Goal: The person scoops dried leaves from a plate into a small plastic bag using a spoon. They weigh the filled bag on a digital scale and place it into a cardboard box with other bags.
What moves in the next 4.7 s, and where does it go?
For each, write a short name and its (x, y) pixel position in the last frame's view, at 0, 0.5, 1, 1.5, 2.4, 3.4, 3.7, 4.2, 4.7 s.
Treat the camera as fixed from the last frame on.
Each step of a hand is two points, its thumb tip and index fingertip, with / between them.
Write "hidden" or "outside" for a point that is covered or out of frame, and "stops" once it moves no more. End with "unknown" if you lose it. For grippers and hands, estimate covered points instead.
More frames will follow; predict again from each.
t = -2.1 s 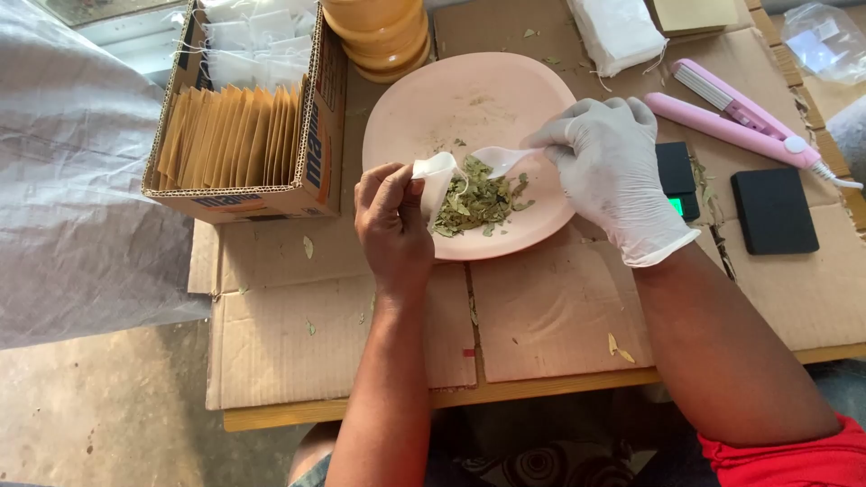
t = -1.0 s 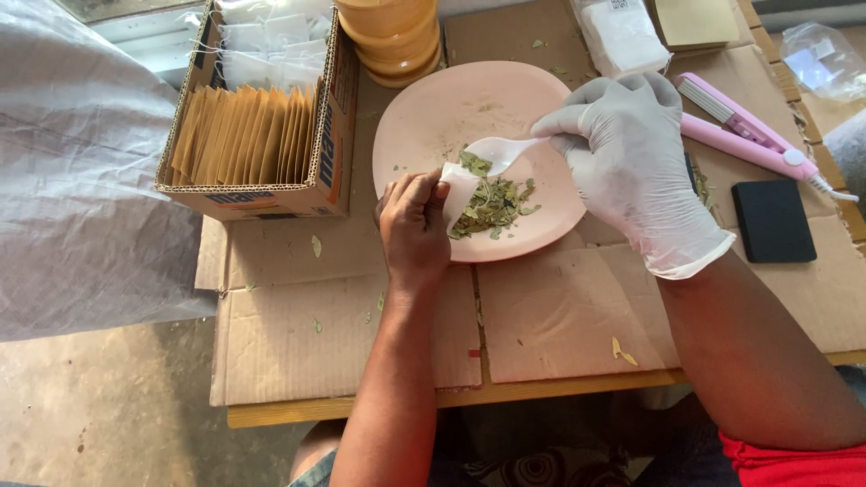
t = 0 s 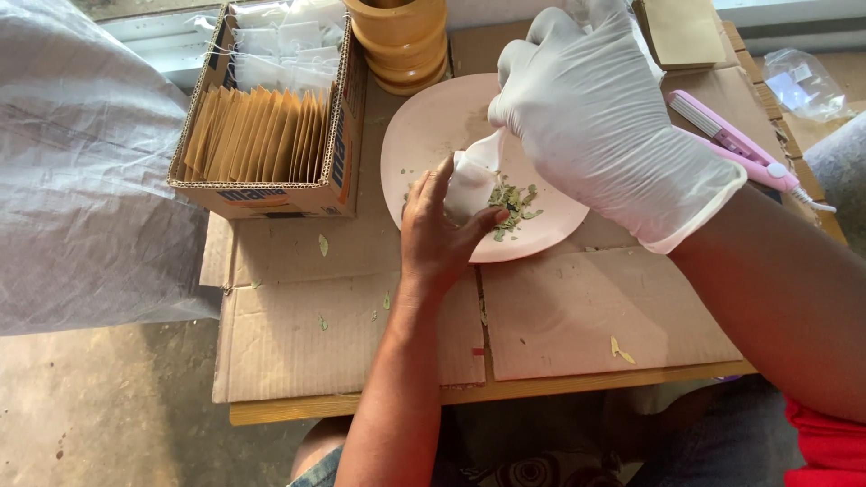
white plastic spoon: (498, 137) (496, 116) (531, 120) (538, 95) hidden (533, 182) stops
small white tea bag: (468, 188) (461, 188) (460, 185) (452, 178) (486, 182) (542, 252) (666, 175) (678, 171) (673, 171)
left hand: (507, 214)/(456, 153) (478, 216)/(450, 154) (476, 215)/(451, 153) (477, 204)/(445, 150) (488, 197)/(468, 155) (492, 216)/(494, 177) (485, 207)/(487, 175) stops
right hand: (583, 107)/(546, 131) (590, 56)/(573, 98) (533, 106)/(553, 107) (551, 78)/(547, 67) (495, 156)/(481, 133) (552, 252)/(534, 226) (699, 170)/(669, 125) (702, 151)/(665, 130) (674, 125)/(695, 94)

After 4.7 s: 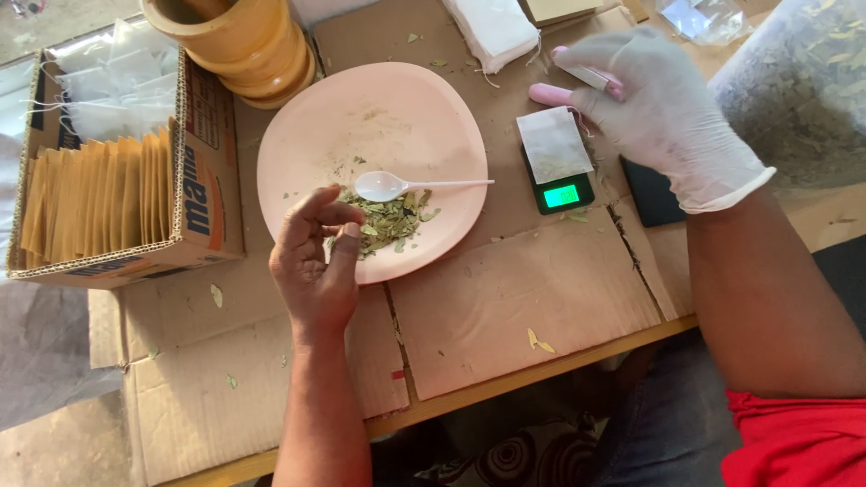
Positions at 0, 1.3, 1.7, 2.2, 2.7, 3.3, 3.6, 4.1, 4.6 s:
small white tea bag: (553, 145) (553, 145) (553, 145) (551, 148) (553, 147) (401, 227) (371, 216) (329, 206) (311, 203)
left hand: (351, 227)/(338, 193) (325, 216)/(304, 192) (328, 217)/(307, 192) (329, 217)/(309, 191) (331, 217)/(309, 191) (415, 236)/(377, 194) (368, 219)/(350, 206) (325, 212)/(315, 212) (304, 211)/(305, 209)
right hand: (538, 98)/(558, 58) (581, 66)/(570, 42) (561, 97)/(540, 93) (543, 114)/(526, 108) (555, 91)/(546, 109) (408, 204)/(397, 206) (407, 202)/(395, 187) (428, 206)/(423, 180) (435, 204)/(434, 189)

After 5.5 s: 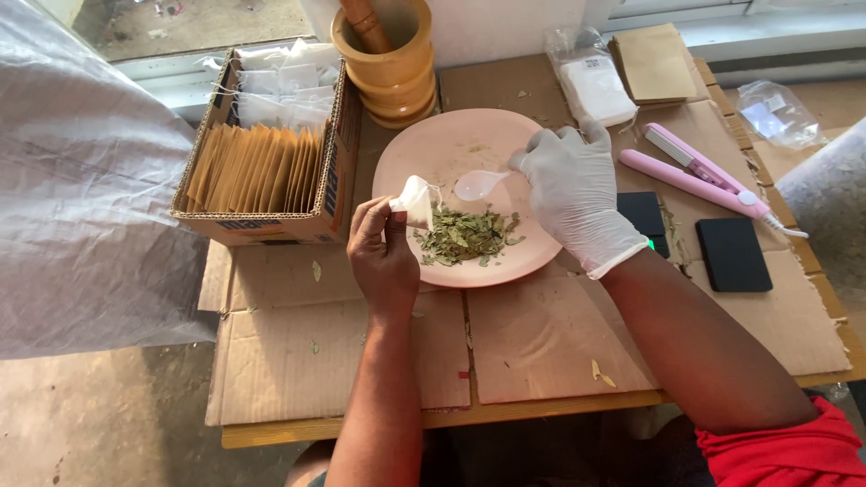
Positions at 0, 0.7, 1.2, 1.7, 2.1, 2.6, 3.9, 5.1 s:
white plastic spoon: (501, 176) (471, 194) (471, 187) (479, 173) (490, 156) (491, 151) (470, 171) (481, 177)
small white tea bag: (414, 203) (407, 201) (411, 201) (412, 202) (418, 208) (429, 214) (443, 217) (419, 196)
left hand: (397, 208)/(405, 203) (385, 206)/(397, 203) (388, 206)/(398, 203) (391, 205)/(403, 200) (400, 210)/(407, 200) (408, 213)/(415, 207) (419, 211)/(423, 190) (395, 208)/(389, 201)
right hand: (531, 171)/(520, 172) (473, 174)/(478, 180) (485, 176)/(477, 182) (500, 160)/(488, 162) (525, 136)/(498, 143) (519, 130)/(501, 139) (527, 149)/(490, 155) (498, 168)/(489, 176)

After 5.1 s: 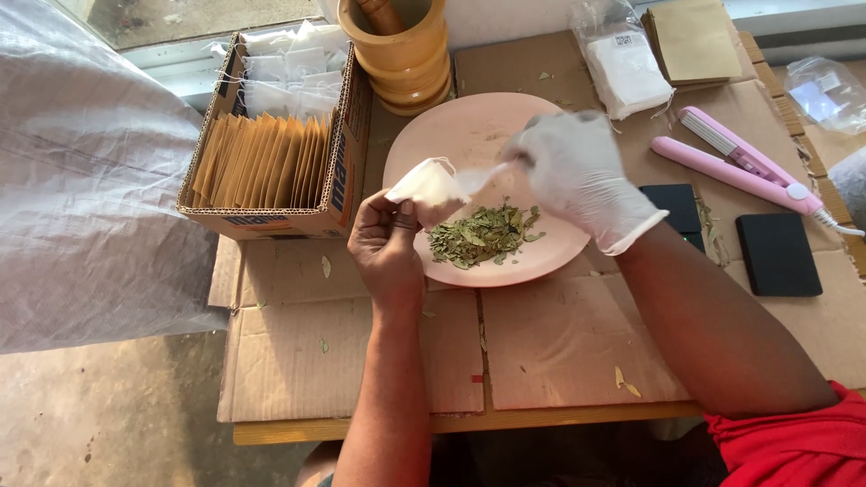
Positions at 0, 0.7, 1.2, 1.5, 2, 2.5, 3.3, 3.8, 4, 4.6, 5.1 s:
white plastic spoon: (498, 169) (500, 185) (501, 196) stops
small white tea bag: (430, 191) (470, 204) (593, 185) (672, 186) (699, 190) (677, 196) stops
left hand: (405, 203)/(399, 196) (455, 215)/(442, 194) (458, 213)/(455, 196) (466, 216)/(458, 197) (466, 216)/(460, 198) (467, 216)/(461, 198) (470, 216)/(466, 203) (483, 215)/(483, 196) stops
right hand: (517, 159)/(507, 167) (470, 176)/(456, 167) (610, 154)/(584, 154) (689, 157)/(669, 142) (698, 160)/(678, 143) (690, 171)/(668, 147) (687, 148)/(688, 130) (707, 153)/(676, 145) (708, 155)/(675, 142) (714, 157)/(675, 145) (700, 161)/(672, 142)

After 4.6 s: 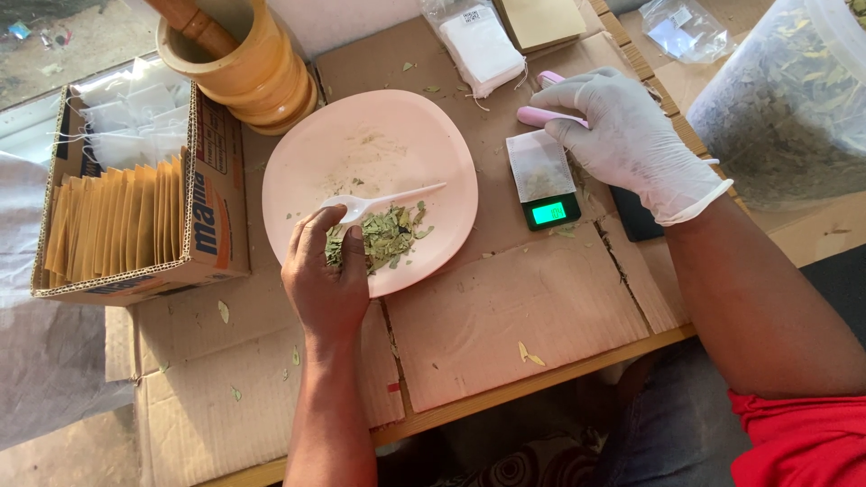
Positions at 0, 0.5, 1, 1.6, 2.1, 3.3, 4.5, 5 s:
small white tea bag: (540, 165) (540, 165) (540, 165) (537, 168) (517, 181) (413, 232) (541, 171) (543, 166)
left hand: (352, 228)/(343, 211) (352, 228)/(344, 212) (353, 229)/(345, 213) (351, 228)/(345, 213) (350, 228)/(344, 212) (395, 241)/(394, 236) (383, 235)/(385, 231) (384, 238)/(386, 233)
right hand: (558, 122)/(523, 117) (552, 126)/(523, 114) (539, 135)/(522, 120) (535, 139)/(520, 126) (530, 150)/(530, 174) (430, 211)/(422, 206) (559, 141)/(543, 157) (564, 139)/(549, 155)

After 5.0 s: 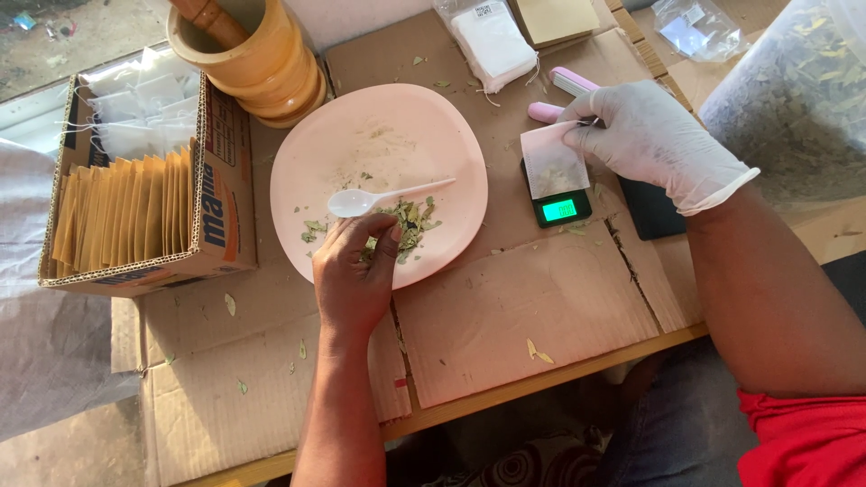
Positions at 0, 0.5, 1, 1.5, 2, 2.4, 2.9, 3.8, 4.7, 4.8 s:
white plastic spoon: (388, 193) (388, 193) (388, 193) (388, 193) (388, 193) (388, 193) (388, 193) hidden (390, 174) (400, 169)
small white tea bag: (555, 161) (552, 158) (550, 161) (550, 161) (550, 161) (550, 161) (552, 169) (320, 230) (278, 224) (284, 224)
left hand: (393, 231)/(395, 226) (393, 229)/(396, 225) (394, 230)/(396, 228) (395, 231)/(397, 230) (396, 230)/(399, 231) (392, 229)/(395, 229) (383, 229)/(385, 227) (335, 231)/(315, 224) (267, 226)/(280, 228) (276, 226)/(284, 226)
right hand: (577, 133)/(561, 149) (576, 136)/(570, 138) (574, 83)/(572, 78) (568, 77)/(570, 77) (563, 80)/(568, 77) (550, 134)/(531, 116) (553, 129)/(539, 136) (325, 183)/(306, 182) (426, 162)/(430, 166) (437, 157)/(434, 157)

